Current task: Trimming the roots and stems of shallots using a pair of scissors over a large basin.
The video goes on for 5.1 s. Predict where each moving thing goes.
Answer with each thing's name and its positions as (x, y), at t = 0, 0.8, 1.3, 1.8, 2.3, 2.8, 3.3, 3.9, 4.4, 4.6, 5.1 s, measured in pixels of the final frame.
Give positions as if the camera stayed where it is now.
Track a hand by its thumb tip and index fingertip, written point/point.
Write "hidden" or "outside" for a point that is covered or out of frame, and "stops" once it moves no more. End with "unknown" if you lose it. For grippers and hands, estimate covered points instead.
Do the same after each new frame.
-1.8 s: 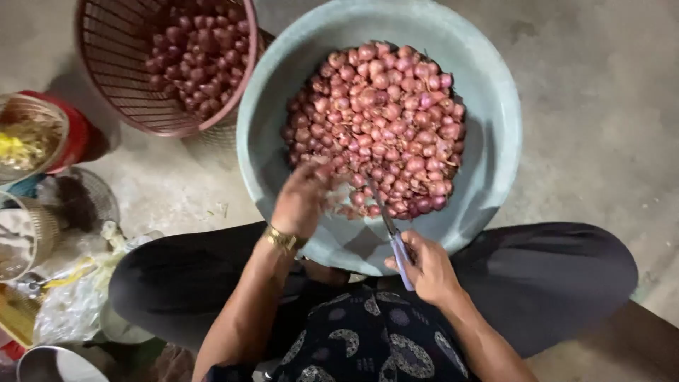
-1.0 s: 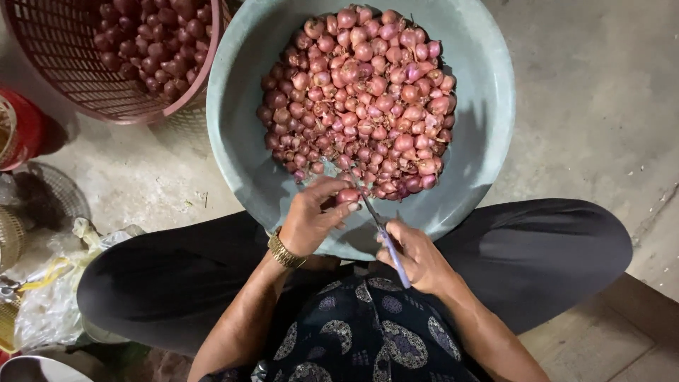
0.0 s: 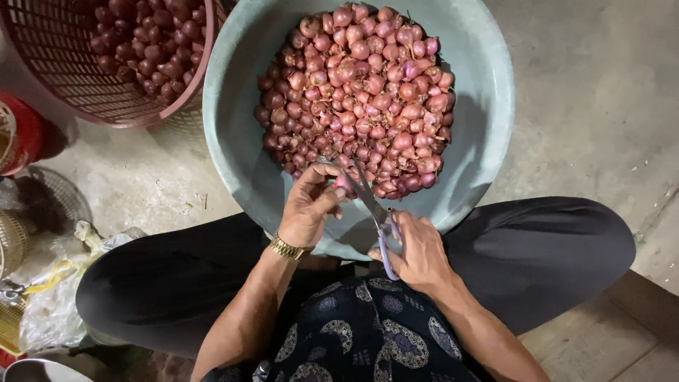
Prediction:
purple-handled scissors: (379, 220) (404, 202) (401, 203) (395, 211) (452, 257) (381, 224) (384, 219) (387, 222) (390, 222) (384, 223) (391, 226)
pair of red shallots: hidden hidden hidden hidden (342, 209) (349, 191) (345, 200) (352, 203) (345, 199) (340, 196) (346, 208)
left hand: (341, 190)/(337, 174) (354, 180)/(352, 170) (339, 182)/(335, 175) (345, 164)/(351, 159) (335, 205)/(347, 189) (339, 192)/(342, 183) (342, 192)/(348, 188) (346, 188)/(351, 192) (341, 191)/(350, 177) (345, 206)/(349, 180) (345, 197)/(361, 189)
right hand: (371, 249)/(387, 224) (394, 223)/(398, 229) (390, 226)/(398, 225) (390, 242)/(395, 240) (438, 293)/(430, 272) (367, 268)/(394, 233) (371, 263)/(398, 227) (381, 251)/(397, 234) (384, 253)/(397, 237) (374, 266)/(401, 232) (385, 260)/(402, 244)

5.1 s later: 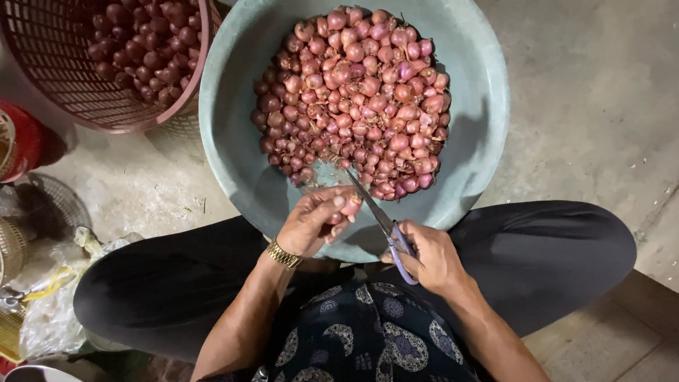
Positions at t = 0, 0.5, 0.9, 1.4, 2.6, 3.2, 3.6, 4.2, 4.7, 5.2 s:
purple-handled scissors: (388, 227) (385, 228) (385, 222) (388, 225) (384, 224) (381, 213) (372, 225) stops
pair of red shallots: (343, 209) (340, 213) (337, 206) (331, 192) (348, 197) hidden hidden hidden hidden hidden
left hand: (341, 198)/(357, 190) (340, 195)/(348, 211) (337, 189)/(346, 185) (322, 186)/(333, 166) (339, 195)/(340, 180) (301, 161)/(302, 157) (338, 205)/(334, 171) (340, 200)/(334, 179) stops
right hand: (382, 261)/(400, 244) (383, 259)/(397, 240) (382, 250)/(394, 240) (381, 260)/(394, 242) (379, 247)/(388, 253) (377, 241)/(382, 245) (364, 266)/(383, 233) (374, 254)/(387, 240) stops

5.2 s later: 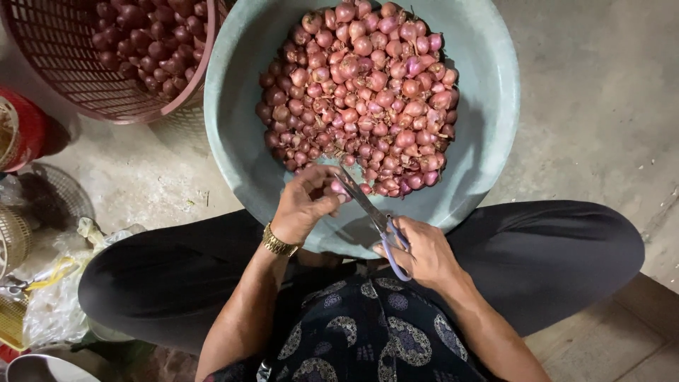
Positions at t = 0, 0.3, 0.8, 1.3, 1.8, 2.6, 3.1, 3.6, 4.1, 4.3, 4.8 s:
purple-handled scissors: (380, 221) (380, 219) (389, 213) (386, 219) (413, 201) (403, 204) (384, 219) (386, 215) (385, 215) (383, 221) (380, 222)
left hand: (345, 198)/(340, 173) (350, 203)/(347, 180) (336, 176)/(344, 161) (325, 171)/(337, 158) (308, 120)/(313, 119) (361, 151)/(363, 128) (349, 189)/(344, 163) (357, 192)/(352, 170) (354, 184)/(350, 167) (350, 182)/(348, 162) (350, 181)/(350, 189)
right hand: (380, 247)/(389, 234) (377, 248)/(394, 231) (385, 242)/(397, 237) (377, 256)/(395, 232) (407, 226)/(403, 216) (395, 228)/(397, 225) (375, 255)/(390, 225) (378, 245)/(393, 234) (380, 244)/(391, 233) (374, 256)/(390, 228) (372, 258)/(387, 224)

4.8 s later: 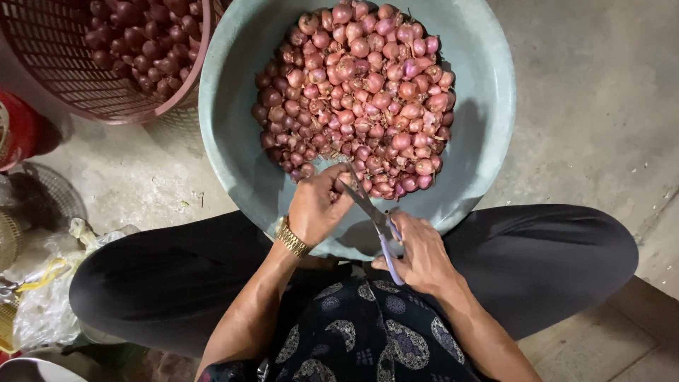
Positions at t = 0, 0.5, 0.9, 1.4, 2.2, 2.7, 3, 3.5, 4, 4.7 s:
purple-handled scissors: (380, 223) (381, 226) (379, 224) (387, 215) (382, 225) (380, 217) (384, 221) (382, 218) (390, 210) (384, 219)
pair of pale red shallots: (343, 184) (350, 196) (348, 194) hidden hidden hidden hidden hidden hidden hidden
pink shallot: hidden hidden hidden hidden (347, 195) (356, 189) (359, 199) (346, 180) (343, 172) (348, 177)
left hand: (351, 181)/(350, 190) (359, 202)/(348, 212) (354, 197)/(350, 211) (233, 109)/(250, 113) (353, 207)/(348, 184) (347, 185)/(359, 183) (350, 188)/(361, 190) (354, 194)/(343, 168) (344, 187)/(343, 157) (347, 191)/(341, 164)
right hand: (371, 259)/(387, 225) (381, 248)/(386, 248) (375, 242)/(386, 250) (385, 239)/(388, 250) (373, 265)/(388, 235) (363, 261)/(392, 224) (374, 259)/(390, 237) (371, 256)/(391, 224) (382, 244)/(391, 231) (379, 248)/(391, 239)

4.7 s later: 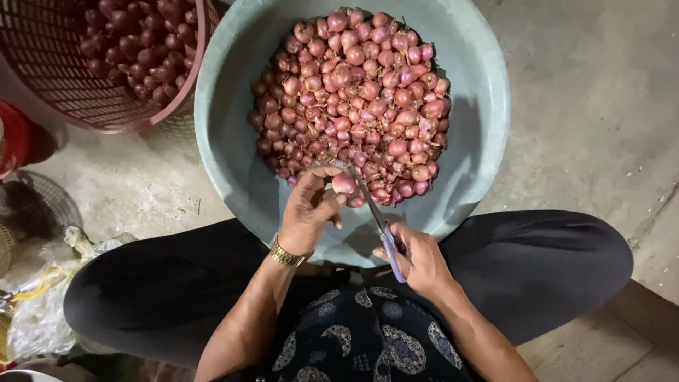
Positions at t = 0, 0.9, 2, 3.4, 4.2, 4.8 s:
purple-handled scissors: (381, 224) (376, 223) (410, 208) (376, 226) (384, 224) (388, 213)
left hand: (343, 197)/(337, 171) (336, 191)/(345, 180) (353, 174)/(347, 166) (353, 206)/(345, 203) (337, 172)/(347, 184) (336, 168)/(348, 174)
right hand: (376, 253)/(388, 244) (370, 256)/(386, 234) (394, 227)/(400, 227) (372, 258)/(386, 243) (376, 258)/(393, 234) (379, 244)/(395, 231)

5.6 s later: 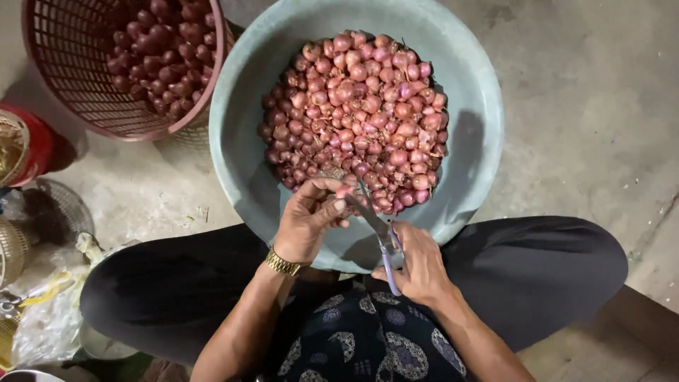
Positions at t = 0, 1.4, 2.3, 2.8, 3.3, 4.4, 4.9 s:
purple-handled scissors: (382, 230) (384, 227) (384, 231) (398, 217) (403, 216) (408, 225) (408, 241)
left hand: (343, 202)/(341, 185) (345, 194)/(341, 189) (344, 189)/(340, 193) (210, 127)/(221, 108) (302, 165)/(286, 147) (366, 169)/(353, 160) (377, 170)/(372, 165)
right hand: (369, 272)/(389, 238) (368, 266)/(392, 238) (371, 259)/(393, 242) (387, 244)/(399, 239) (391, 239)/(405, 233) (390, 251)/(399, 246) (384, 264)/(392, 267)

